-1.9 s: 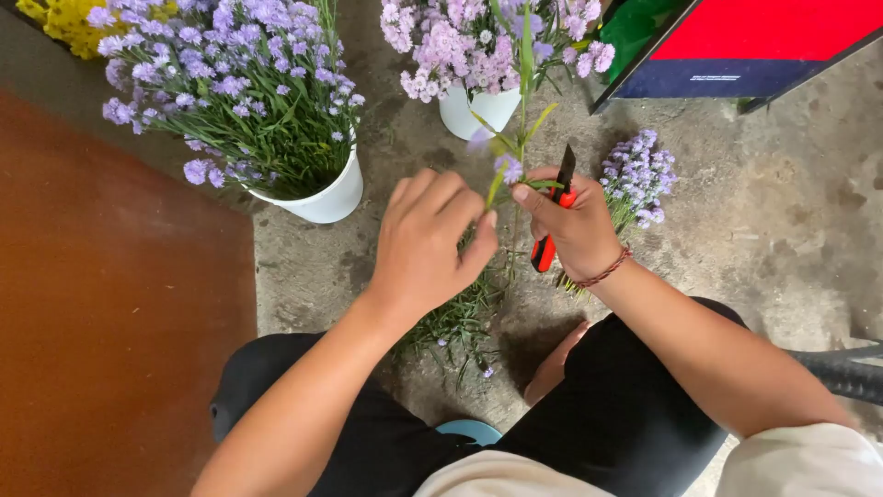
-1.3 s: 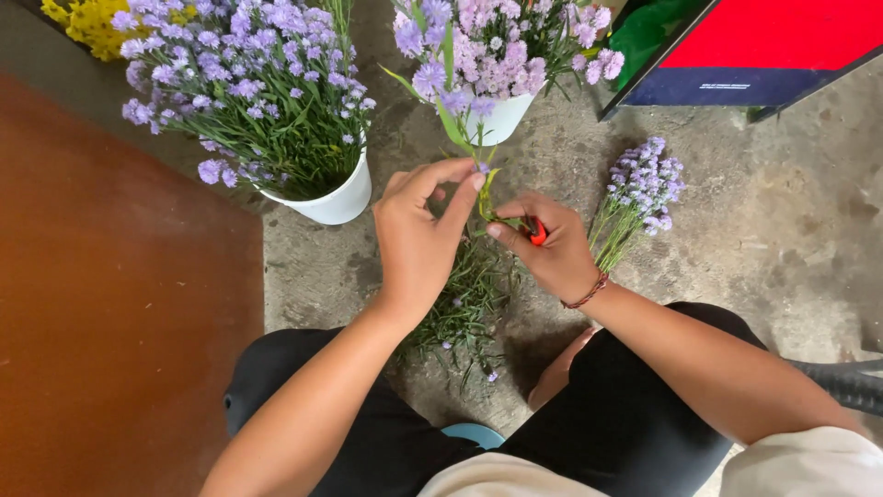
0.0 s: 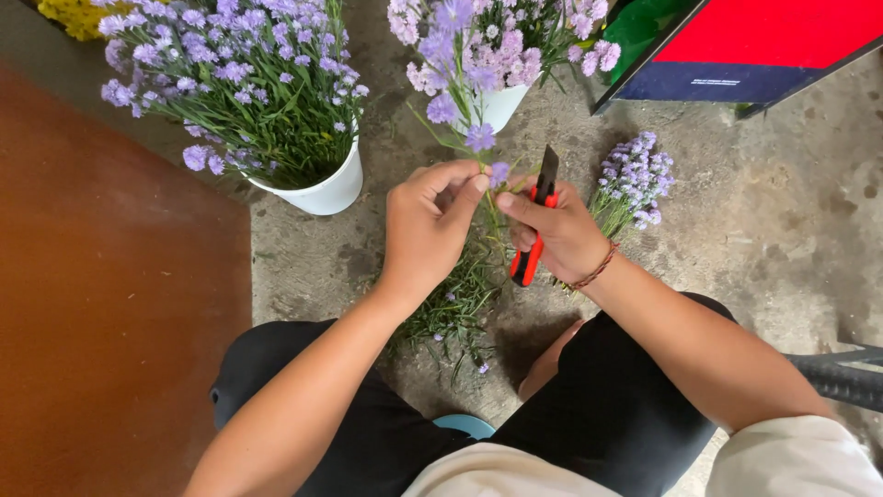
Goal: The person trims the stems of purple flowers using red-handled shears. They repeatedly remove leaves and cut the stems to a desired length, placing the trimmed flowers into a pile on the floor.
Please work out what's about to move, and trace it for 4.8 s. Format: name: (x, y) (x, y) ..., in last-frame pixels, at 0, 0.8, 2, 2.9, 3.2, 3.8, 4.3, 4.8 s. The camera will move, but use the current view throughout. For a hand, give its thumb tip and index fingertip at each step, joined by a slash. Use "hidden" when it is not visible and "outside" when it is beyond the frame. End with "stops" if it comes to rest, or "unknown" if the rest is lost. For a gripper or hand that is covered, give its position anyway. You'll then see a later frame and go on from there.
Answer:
red and black utility knife: (535, 221) (533, 212) (480, 275) (504, 244) (484, 271) (491, 252) (502, 272) (587, 199)
long purple flower stem: (479, 155) (439, 126) (384, 109) (413, 123) (390, 109) (420, 127) (373, 92) (515, 150)
left hand: (483, 182)/(485, 173) (438, 148)/(449, 140) (392, 127)/(401, 121) (416, 142)/(425, 140) (394, 129)/(407, 125) (417, 141)/(429, 131) (379, 117)/(391, 112) (501, 202)/(509, 195)
right hand: (500, 202)/(504, 197) (486, 211)/(491, 191) (458, 267)/(459, 265) (472, 228)/(468, 217) (468, 260)/(455, 240) (468, 246)/(465, 244) (491, 283)/(489, 270) (530, 190)/(538, 167)

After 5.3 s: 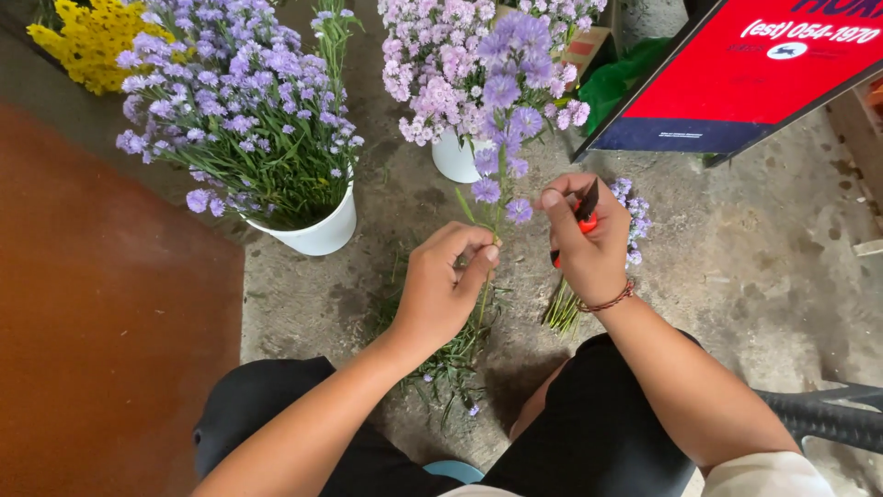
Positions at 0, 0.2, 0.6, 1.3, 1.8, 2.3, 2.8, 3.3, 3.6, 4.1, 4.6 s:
red and black utility knife: (582, 221) (565, 237) (549, 253) (574, 239) (528, 259) (551, 242) (575, 227) (556, 247) (541, 257) (560, 263) (591, 239)
long purple flower stem: (499, 200) (493, 194) (497, 203) (504, 212) (499, 212) (491, 207) (498, 207) (498, 213) (469, 194) (485, 195) (518, 205)
left hand: (487, 248)/(495, 247) (485, 246)/(490, 244) (489, 251)/(494, 249) (487, 250)/(493, 249) (487, 248)/(489, 247) (482, 245)/(487, 247) (489, 252)/(494, 251) (486, 249)/(491, 250) (474, 233)/(481, 230) (478, 238)/(476, 234) (497, 257)/(497, 252)
right hand: (551, 192)/(547, 199) (523, 213)/(525, 216) (521, 221)/(522, 220) (555, 200)/(554, 203) (509, 229)/(507, 230) (503, 226)/(513, 212) (545, 199)/(540, 204) (508, 227)/(514, 221) (503, 239)/(504, 240) (520, 235)/(516, 223) (559, 201)/(559, 201)

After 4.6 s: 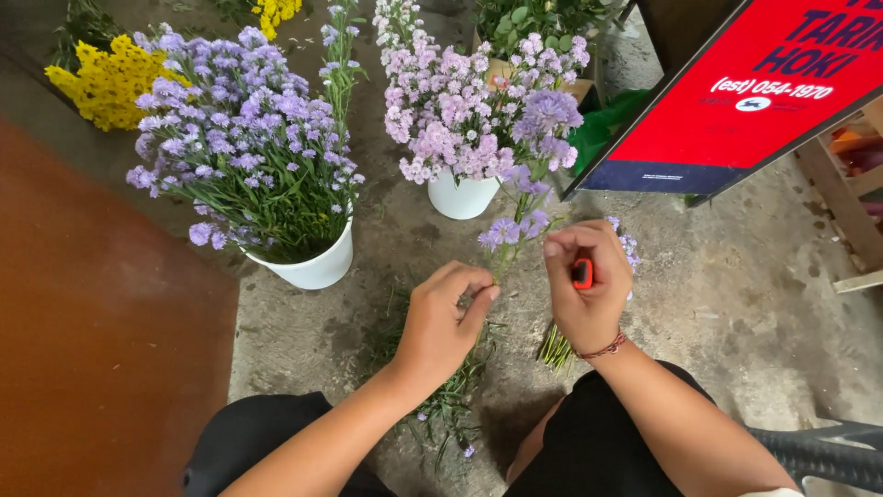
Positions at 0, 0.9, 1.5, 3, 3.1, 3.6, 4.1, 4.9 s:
red and black utility knife: (582, 273) (552, 304) (598, 265) (546, 293) (532, 311) (549, 289) (530, 299) (535, 300)
long purple flower stem: (513, 242) (498, 234) (537, 244) (488, 243) (474, 235) (503, 246) (500, 244) (496, 243)
left hand: (494, 290)/(493, 286) (484, 281)/(483, 285) (503, 307)/(502, 303) (478, 275)/(484, 276) (468, 270)/(476, 271) (488, 288)/(489, 286) (489, 288)/(485, 289) (483, 283)/(480, 285)
right hand: (551, 237)/(551, 237) (520, 282)/(514, 276) (556, 239)/(564, 252) (500, 281)/(502, 277) (492, 309)/(487, 297) (507, 270)/(511, 254) (504, 274)/(506, 277) (504, 273)/(502, 274)

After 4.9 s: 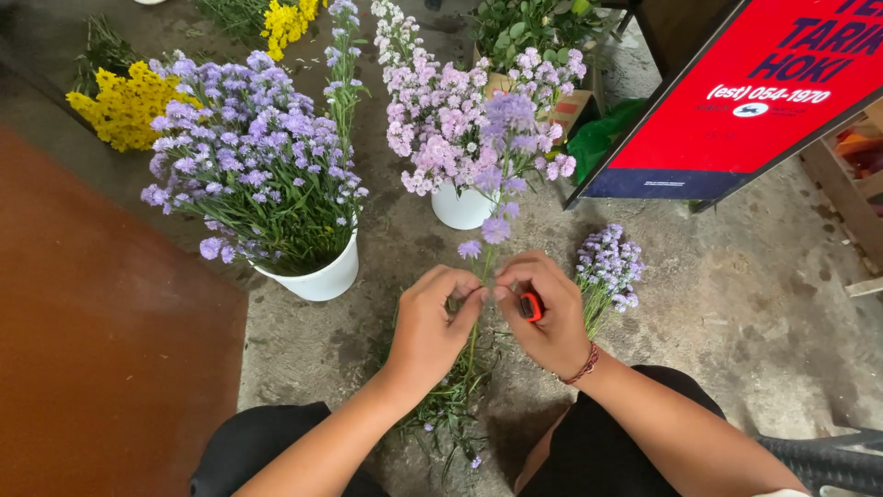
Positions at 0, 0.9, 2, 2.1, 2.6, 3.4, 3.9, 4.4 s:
red and black utility knife: (530, 306) (518, 311) (599, 270) (597, 270) (569, 275) (599, 281) (551, 283) (580, 277)
long purple flower stem: (491, 251) (487, 252) (505, 267) (520, 271) (526, 265) (521, 269) (513, 269) (510, 273)
left hand: (480, 290)/(477, 293) (480, 293)/(475, 297) (498, 315)/(493, 319) (500, 320)/(492, 326) (502, 323)/(494, 331) (480, 308)/(471, 315) (478, 308)/(469, 313) (471, 304)/(465, 311)
right hand: (499, 281)/(497, 281) (485, 292)/(486, 289) (564, 244)/(561, 246) (552, 250)/(557, 241) (530, 260)/(542, 273) (556, 248)/(566, 236) (518, 265)/(522, 262) (556, 244)/(551, 227)

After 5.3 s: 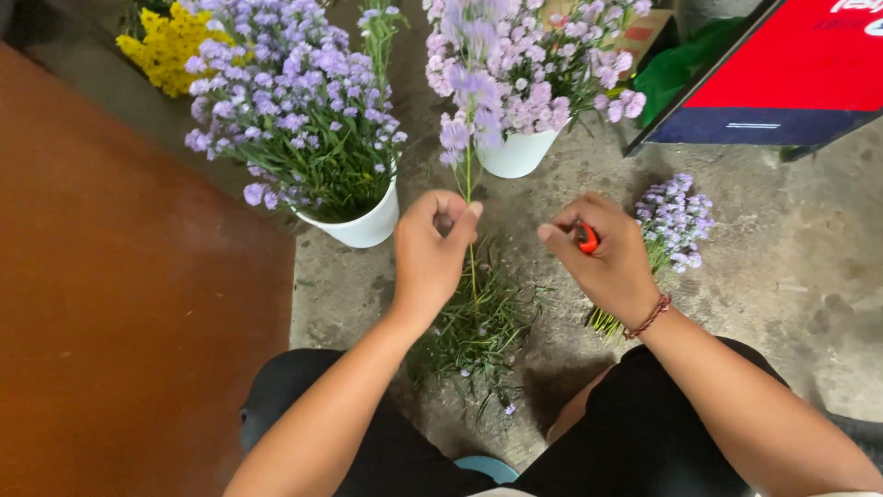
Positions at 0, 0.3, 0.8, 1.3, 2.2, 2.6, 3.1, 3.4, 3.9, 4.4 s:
red and black utility knife: (586, 237) (520, 281) (551, 252) (550, 242) (546, 221) (542, 219) (536, 218) (527, 227) (526, 236) (540, 290)
long purple flower stem: (469, 173) (381, 152) (293, 231) (286, 292) (344, 310) (271, 262) (284, 262) (268, 281) (178, 160) (413, 100)
left hand: (473, 207)/(467, 220) (400, 163)/(402, 174) (494, 229)/(502, 215) (479, 222)/(483, 207) (496, 237)/(511, 224) (453, 210)/(470, 202) (473, 220)/(490, 205) (474, 222)/(493, 217) (396, 193)/(420, 176) (482, 257)/(503, 242)
right hand: (541, 227)/(550, 230) (489, 280)/(486, 283) (517, 239)/(506, 235) (556, 226)/(537, 191) (549, 230)/(518, 197) (538, 204)/(515, 182) (551, 222)/(511, 191) (539, 224)/(499, 227) (503, 242)/(514, 266) (490, 285)/(484, 272)

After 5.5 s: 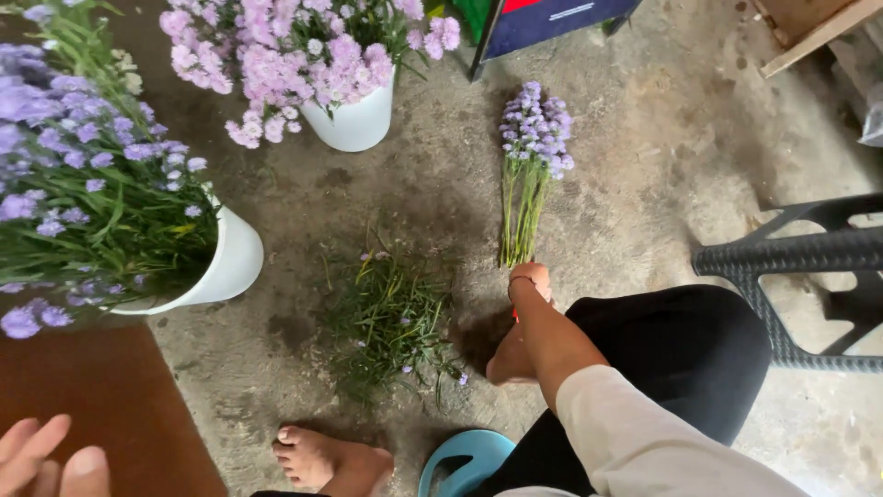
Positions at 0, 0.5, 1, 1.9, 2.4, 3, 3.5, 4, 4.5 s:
red and black utility knife: (516, 312) (286, 281) (67, 333) (394, 301) (419, 257) (417, 250) (426, 251) (397, 268) (393, 279)
short purple flower stem: (41, 318) (41, 318) (34, 317) (327, 339) (353, 271) (361, 254) (354, 263) (278, 265) (287, 259)
right hand: (518, 265)/(520, 274) (267, 280)/(272, 284) (64, 332)/(45, 324) (318, 325)/(322, 300) (369, 267)/(369, 255) (379, 257)/(370, 252) (365, 259)/(364, 251) (366, 280)/(347, 252) (348, 294)/(343, 287)

